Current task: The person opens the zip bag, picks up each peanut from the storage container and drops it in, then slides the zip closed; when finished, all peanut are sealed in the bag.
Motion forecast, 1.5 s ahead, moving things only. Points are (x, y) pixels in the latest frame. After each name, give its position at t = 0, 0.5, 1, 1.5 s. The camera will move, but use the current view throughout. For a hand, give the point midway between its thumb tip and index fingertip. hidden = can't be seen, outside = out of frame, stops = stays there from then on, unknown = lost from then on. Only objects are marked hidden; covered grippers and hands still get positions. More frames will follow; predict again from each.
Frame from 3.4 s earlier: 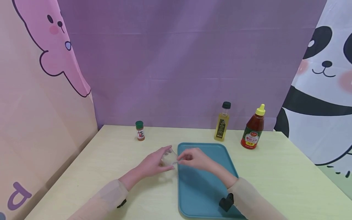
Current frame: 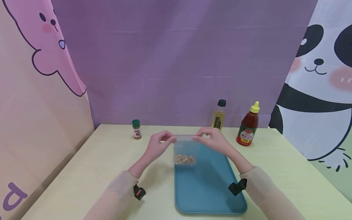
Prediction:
clear zip bag with peanuts: (185, 150) (185, 152) (164, 157) (158, 164)
left hand: (183, 137) (180, 138) (161, 143) (157, 147)
right hand: (199, 138) (202, 138) (183, 143) (178, 144)

